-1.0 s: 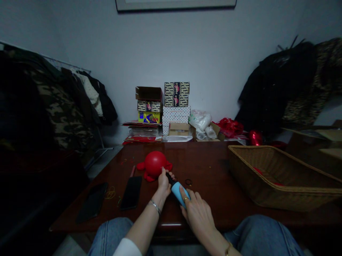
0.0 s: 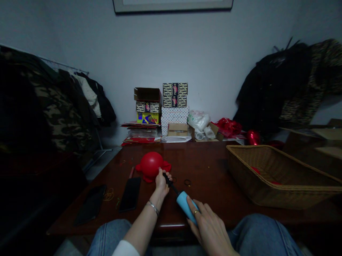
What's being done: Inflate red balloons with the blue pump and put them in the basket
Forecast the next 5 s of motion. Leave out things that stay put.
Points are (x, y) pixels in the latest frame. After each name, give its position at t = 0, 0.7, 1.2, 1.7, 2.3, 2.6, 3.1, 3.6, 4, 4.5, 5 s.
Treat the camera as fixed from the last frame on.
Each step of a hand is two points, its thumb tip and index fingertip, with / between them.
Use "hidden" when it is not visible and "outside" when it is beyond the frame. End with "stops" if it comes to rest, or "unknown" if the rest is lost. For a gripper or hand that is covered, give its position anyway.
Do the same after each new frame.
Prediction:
blue hand pump: (184, 201) (179, 196) (187, 207) (180, 196) (178, 194) (183, 203) (185, 201) (177, 189) (176, 192) (187, 205) (184, 200)
right hand: (194, 219)/(187, 198) (189, 214)/(182, 194) (200, 229)/(191, 205) (189, 213)/(182, 193) (186, 211)/(181, 191) (194, 224)/(187, 200) (194, 221)/(187, 198) (185, 204)/(180, 186) (185, 207)/(179, 188) (197, 225)/(189, 201) (194, 219)/(187, 197)

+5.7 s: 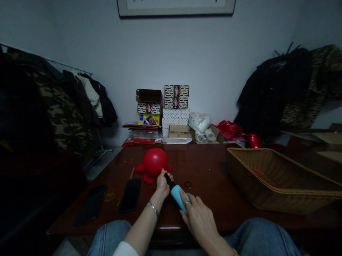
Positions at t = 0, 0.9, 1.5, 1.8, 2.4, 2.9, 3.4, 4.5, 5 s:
blue hand pump: (177, 193) (190, 208) (179, 193) (179, 195) (188, 210) (185, 202) (179, 194) (186, 202) (175, 189)
right hand: (187, 209)/(181, 190) (201, 229)/(193, 205) (187, 207)/(181, 188) (188, 211)/(182, 191) (199, 232)/(191, 207) (194, 221)/(187, 199) (186, 209)/(180, 190) (196, 221)/(188, 198) (182, 203)/(178, 185)

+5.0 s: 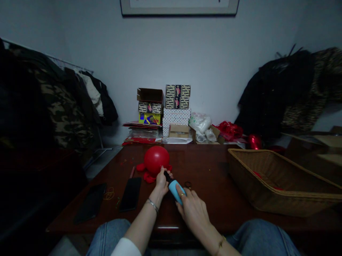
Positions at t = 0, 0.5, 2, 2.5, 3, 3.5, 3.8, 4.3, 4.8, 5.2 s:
inflated red balloon: (157, 159) (158, 159) (156, 154) (153, 155) (159, 156) (159, 155) (157, 155) (151, 156) (156, 156) (162, 155)
blue hand pump: (175, 188) (180, 198) (175, 186) (185, 202) (182, 192) (178, 186) (179, 188) (188, 202) (187, 196) (181, 187)
left hand: (164, 165)/(166, 171) (164, 165)/(167, 170) (166, 159)/(168, 165) (163, 158)/(165, 164) (167, 160)/(170, 167) (167, 161)/(169, 166) (166, 160)/(168, 165) (161, 158)/(164, 164) (166, 162)/(168, 166) (169, 162)/(171, 168)
right hand: (182, 202)/(178, 184) (188, 216)/(183, 195) (180, 201)/(178, 183) (194, 224)/(188, 200) (190, 207)/(186, 188) (184, 200)/(180, 182) (186, 204)/(182, 185) (199, 223)/(192, 199) (196, 213)/(189, 193) (187, 200)/(183, 183)

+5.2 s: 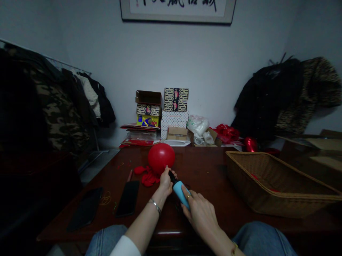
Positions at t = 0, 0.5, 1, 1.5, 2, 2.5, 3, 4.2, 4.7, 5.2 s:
inflated red balloon: (161, 158) (157, 160) (150, 160) (159, 160) (158, 160) (153, 159) (152, 159) (155, 160) (148, 161) (152, 160)
blue hand pump: (180, 190) (181, 194) (190, 207) (184, 195) (179, 191) (187, 202) (191, 206) (180, 192) (191, 206) (189, 200)
left hand: (168, 165)/(170, 170) (166, 164)/(168, 170) (163, 163)/(165, 168) (168, 165)/(171, 172) (166, 164)/(169, 171) (162, 163)/(164, 168) (160, 164)/(163, 168) (164, 164)/(166, 170) (160, 164)/(163, 168) (164, 164)/(167, 170)
right hand: (187, 204)/(183, 186) (190, 211)/(184, 192) (202, 228)/(194, 205) (192, 210)/(186, 191) (186, 206)/(182, 188) (197, 222)/(190, 199) (201, 226)/(194, 203) (187, 209)/(183, 189) (203, 228)/(195, 203) (198, 216)/(191, 196)

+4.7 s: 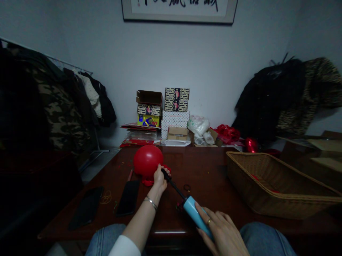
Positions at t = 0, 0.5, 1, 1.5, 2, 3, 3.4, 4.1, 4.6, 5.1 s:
inflated red balloon: (148, 161) (152, 160) (160, 160) (159, 161) (157, 161) stops
blue hand pump: (191, 206) (189, 200) (182, 192) (186, 201) (194, 212) (184, 196) (185, 200) (194, 212) (189, 205) (183, 195)
left hand: (161, 163)/(163, 168) (165, 164)/(168, 170) (168, 166)/(171, 172) (166, 165)/(169, 172) (166, 166)/(168, 171) (170, 168)/(172, 175) (167, 167)/(170, 173) (163, 166)/(167, 171) (165, 166)/(169, 173) (168, 167)/(171, 174)
right hand: (202, 227)/(195, 203) (198, 216)/(191, 196) (188, 205)/(184, 188) (194, 218)/(189, 197) (205, 233)/(198, 210) (190, 209)/(186, 191) (194, 217)/(188, 197) (205, 232)/(196, 209) (198, 221)/(190, 201) (190, 209)/(184, 191)

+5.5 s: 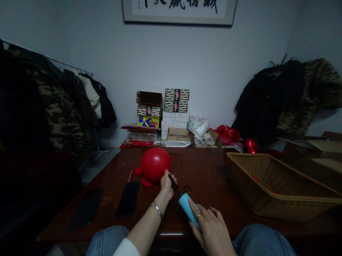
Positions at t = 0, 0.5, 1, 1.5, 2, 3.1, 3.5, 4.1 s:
blue hand pump: (186, 203) (196, 215) (192, 207) (184, 198) (191, 208) (190, 206) (184, 199) (188, 206)
right hand: (196, 221)/(189, 200) (208, 236)/(200, 213) (202, 225)/(194, 204) (192, 213)/(186, 194) (201, 228)/(194, 205) (200, 222)/(191, 202) (193, 214)/(186, 195) (199, 224)/(191, 203)

